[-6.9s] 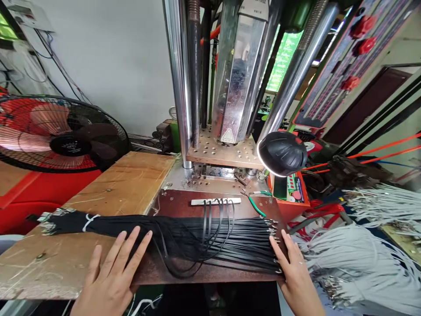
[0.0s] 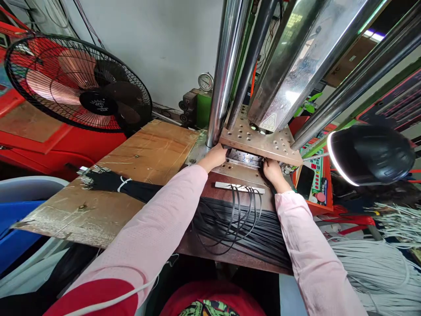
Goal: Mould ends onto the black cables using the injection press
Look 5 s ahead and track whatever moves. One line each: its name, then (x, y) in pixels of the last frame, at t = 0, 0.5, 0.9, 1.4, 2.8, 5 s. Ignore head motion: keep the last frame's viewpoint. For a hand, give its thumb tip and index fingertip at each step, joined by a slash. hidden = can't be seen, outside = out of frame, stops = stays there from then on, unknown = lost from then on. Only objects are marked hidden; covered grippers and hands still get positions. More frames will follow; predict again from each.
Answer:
left hand: (225, 153)/(232, 146) (223, 153)/(233, 139) stops
right hand: (265, 161)/(262, 159) (267, 147)/(267, 145) (255, 140)/(254, 135) (258, 136)/(264, 131) (286, 180)/(295, 190) unknown

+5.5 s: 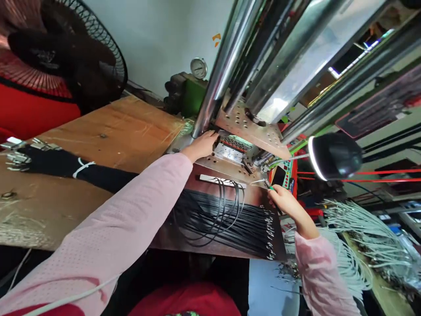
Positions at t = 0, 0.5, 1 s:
green-handled pliers: (267, 183) (261, 184) (261, 195)
right hand: (268, 190)/(269, 196) (265, 187)/(266, 188) (264, 256)/(275, 234)

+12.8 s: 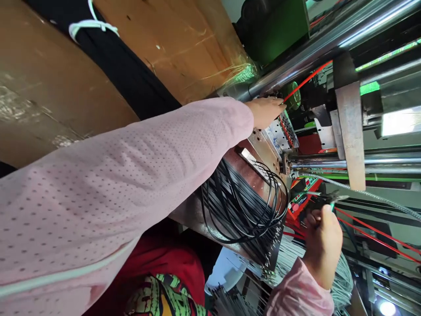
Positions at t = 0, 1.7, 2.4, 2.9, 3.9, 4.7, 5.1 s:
green-handled pliers: (331, 203) (285, 151) (300, 189) (303, 218) (291, 194) (287, 184) (296, 212)
white plastic moulding runner: hidden hidden (317, 165) (305, 192) (285, 182) (277, 179) (287, 206)
left hand: (264, 118)/(284, 108) (267, 120)/(288, 108) (269, 119)/(279, 113) (268, 115)/(277, 110) (284, 141)/(283, 137) (268, 144)/(268, 140) (265, 155)/(264, 149)
right hand: (324, 208)/(316, 214) (294, 139)/(294, 147) (312, 184)/(299, 187) (310, 206)/(299, 212) (288, 194)/(286, 193) (280, 187)/(281, 185) (291, 216)/(289, 217)

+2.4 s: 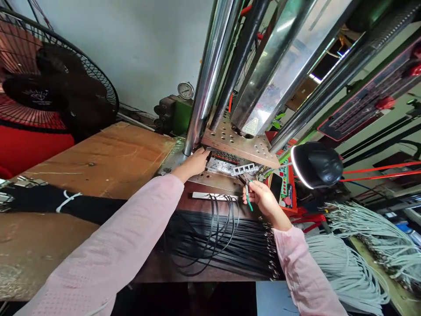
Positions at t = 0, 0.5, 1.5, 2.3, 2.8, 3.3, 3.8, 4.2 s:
green-handled pliers: (247, 191) (274, 210) (263, 195) (260, 188) (278, 207) (326, 288) (266, 196) hidden
metal holder bar with black cables: (214, 197) (214, 197) (214, 197) (214, 197) (214, 197) (218, 196) (221, 195) (228, 182)
white plastic moulding runner: (245, 169) (261, 189) (251, 190) (249, 190) (268, 207) hidden hidden hidden
left hand: (206, 160)/(212, 152) (206, 157)/(211, 149) (219, 168)/(222, 164) (207, 179)/(211, 173) (208, 187)/(212, 181) (205, 200)/(209, 192) (207, 194)/(209, 194) (214, 181)/(219, 183)
right hand: (249, 184)/(249, 190) (272, 196)/(269, 207) (260, 197)/(260, 197) (255, 195)/(256, 192) (276, 212)/(277, 214) (317, 290)/(317, 290) (264, 195)/(265, 198) (253, 184)/(245, 179)

